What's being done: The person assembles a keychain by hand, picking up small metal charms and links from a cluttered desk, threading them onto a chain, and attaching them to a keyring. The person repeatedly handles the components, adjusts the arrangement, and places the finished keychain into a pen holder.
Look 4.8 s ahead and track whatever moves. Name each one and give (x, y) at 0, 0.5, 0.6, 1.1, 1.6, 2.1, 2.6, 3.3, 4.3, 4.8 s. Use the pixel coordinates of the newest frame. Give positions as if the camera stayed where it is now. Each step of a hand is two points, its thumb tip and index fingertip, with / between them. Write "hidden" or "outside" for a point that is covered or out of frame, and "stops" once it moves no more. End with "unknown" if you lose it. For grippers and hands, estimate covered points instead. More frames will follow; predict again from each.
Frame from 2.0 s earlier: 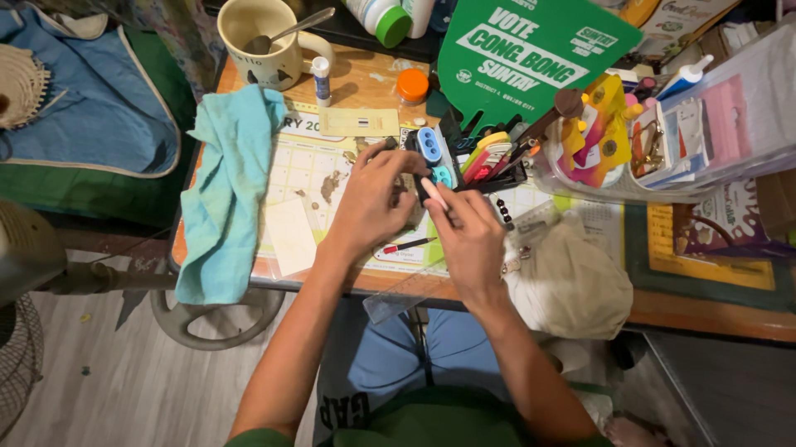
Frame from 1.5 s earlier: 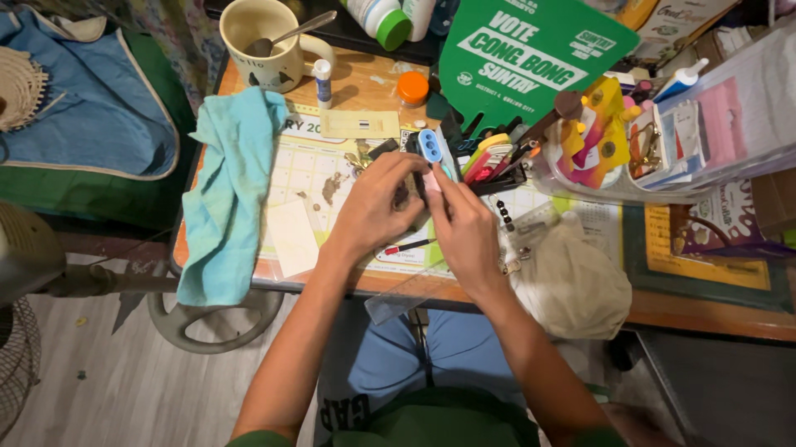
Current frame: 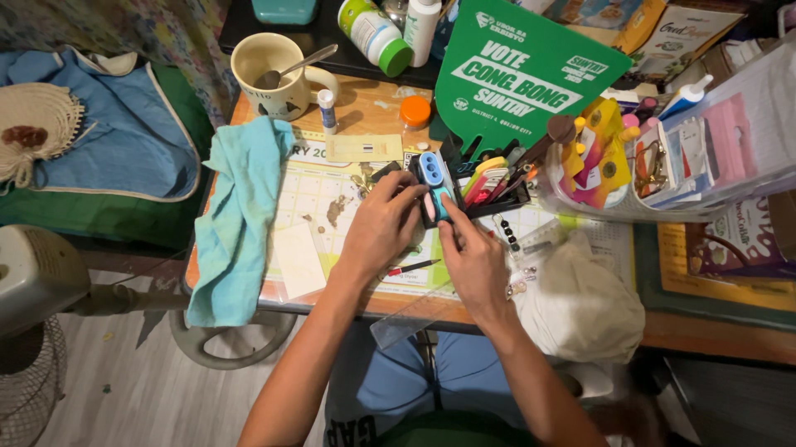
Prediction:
gold metal hair clip: (362, 180) (362, 180) (362, 180) (362, 180) (362, 180) (368, 200) (373, 220) (376, 206) (386, 216) (535, 260)
left hand: (417, 209)/(422, 189) (418, 208)/(426, 190) (416, 208)/(426, 191) (421, 216)/(430, 205) (423, 217)/(431, 210) (402, 204)/(420, 191) (391, 218)/(388, 201) (374, 238)/(365, 214) (403, 259)/(382, 231) (453, 245)/(430, 169)
right hand: (443, 226)/(445, 195) (445, 224)/(447, 195) (445, 224)/(447, 195) (445, 224)/(447, 195) (445, 224)/(446, 196) (448, 220)/(451, 195) (428, 273)/(427, 258) (404, 252)/(402, 225) (407, 240)/(417, 212) (555, 258)/(558, 246)

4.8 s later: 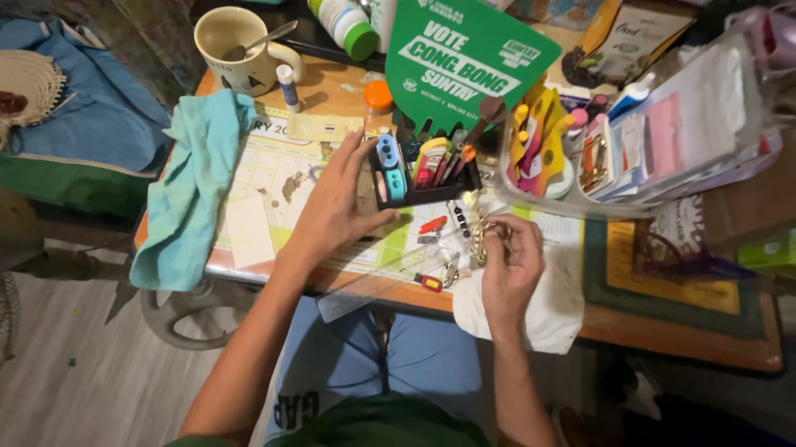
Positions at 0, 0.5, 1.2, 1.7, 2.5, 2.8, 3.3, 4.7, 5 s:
pale pink eraser: (382, 186) (376, 177) (333, 180) stops
gold metal hair clip: (478, 240) (465, 211) (455, 191) (435, 187) (435, 172) (437, 171) (452, 167) hidden (437, 167)
black desk organizer: (425, 170) (422, 164) (382, 173) stops
green campaign hand fan: (456, 65) (453, 55) (411, 67) (405, 55) (387, 55) (395, 50) (399, 47) (396, 50) (397, 54)
left hand: (394, 217)/(371, 139) (392, 206)/(380, 127) (345, 211)/(341, 126) (329, 108)/(290, 37) (345, 90)/(329, 72) (356, 90)/(340, 77) stops
right hand: (488, 233)/(491, 221) (486, 203)/(482, 194) (461, 207)/(467, 186) (453, 192)/(459, 175) (447, 189)/(456, 171) (441, 190)/(454, 171) (445, 188)/(460, 176) (426, 171)/(416, 147) (435, 154)/(438, 137)

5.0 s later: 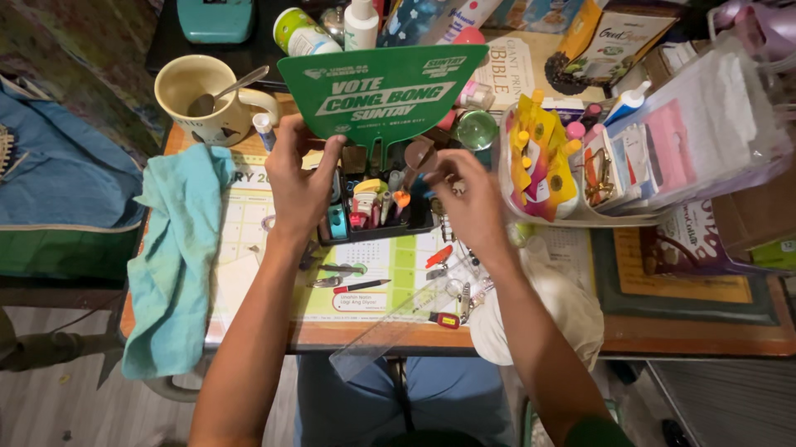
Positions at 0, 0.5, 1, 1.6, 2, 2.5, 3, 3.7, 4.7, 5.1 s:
gold metal hair clip: (443, 221) (443, 221) (443, 221) (443, 221) (443, 221) (443, 221) (448, 217) (427, 183) (435, 182) (439, 185)
small blue plastic clip: hidden (455, 161) (475, 169) stops
small gray metal sharpener: hidden hidden hidden hidden hidden (422, 262) (399, 268) stops
right hand: (431, 183)/(432, 166) (460, 176)/(458, 156) (425, 209)/(423, 194) (415, 210)/(419, 203) (417, 205)/(413, 188) (406, 266)/(413, 263) (448, 213)/(445, 189) (425, 191)/(423, 169) stops

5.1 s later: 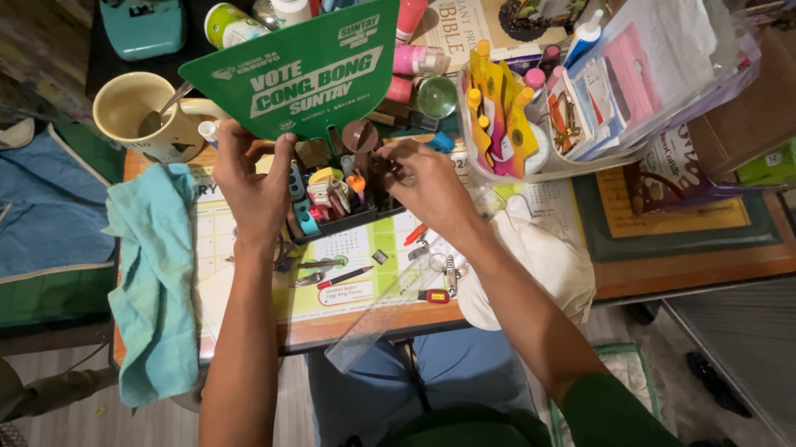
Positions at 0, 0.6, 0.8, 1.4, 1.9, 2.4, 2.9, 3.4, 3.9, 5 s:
gold metal hair clip: (389, 169) (395, 167) (390, 171) (386, 179) (386, 179) (385, 178) (395, 167) (397, 177) (395, 182) (402, 183)
right hand: (386, 177)/(380, 153) (394, 176)/(386, 153) (390, 180)/(389, 156) (402, 184)/(390, 159) (400, 183)/(381, 153) (394, 168)/(383, 145) (388, 174)/(382, 153) (379, 184)/(374, 160) (383, 182)/(379, 165) (389, 209)/(383, 160)

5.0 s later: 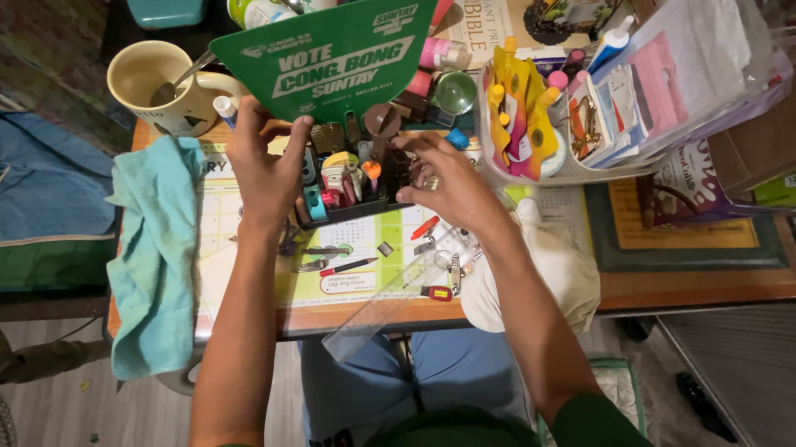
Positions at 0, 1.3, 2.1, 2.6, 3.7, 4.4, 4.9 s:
gold metal hair clip: (418, 175) (400, 178) (398, 181) (398, 181) hidden hidden hidden
right hand: (403, 200)/(400, 150) (398, 183)/(392, 162) (401, 186)/(407, 172) (403, 190)/(406, 178) (400, 190)/(399, 144) (397, 191)/(398, 168) (408, 167)/(406, 138)

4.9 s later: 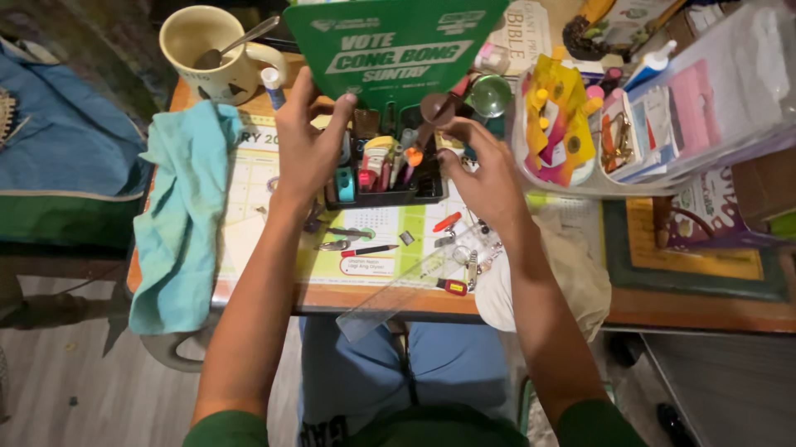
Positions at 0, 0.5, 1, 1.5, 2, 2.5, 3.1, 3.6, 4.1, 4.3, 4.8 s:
green campaign hand fan: (397, 53) (384, 36) (380, 37) (376, 31) (362, 32) (356, 25) (349, 19) (351, 20) (359, 21) (363, 27) (381, 25)
short black pencil with red end: (369, 250) (369, 250) (369, 250) (369, 250) (373, 237) (411, 163) (388, 160) (384, 159) hidden hidden hidden
left hand: (353, 96)/(342, 67) (346, 90)/(337, 79) (352, 97)/(328, 60) (333, 84)/(291, 45) (315, 81)/(257, 40) (313, 77)/(263, 33) (309, 79)/(264, 34) (312, 83)/(267, 36) (318, 85)/(275, 38) (314, 81)/(279, 39) (318, 76)/(294, 46)
right hand: (443, 154)/(445, 126) (447, 143)/(446, 127) (447, 143)/(442, 139) (381, 253)/(376, 239) (365, 250)/(364, 240) (387, 186)/(401, 164) (368, 178)/(373, 168) (370, 180)/(366, 170) (374, 210)/(369, 179) (377, 214)/(370, 183) (342, 251)/(341, 239)

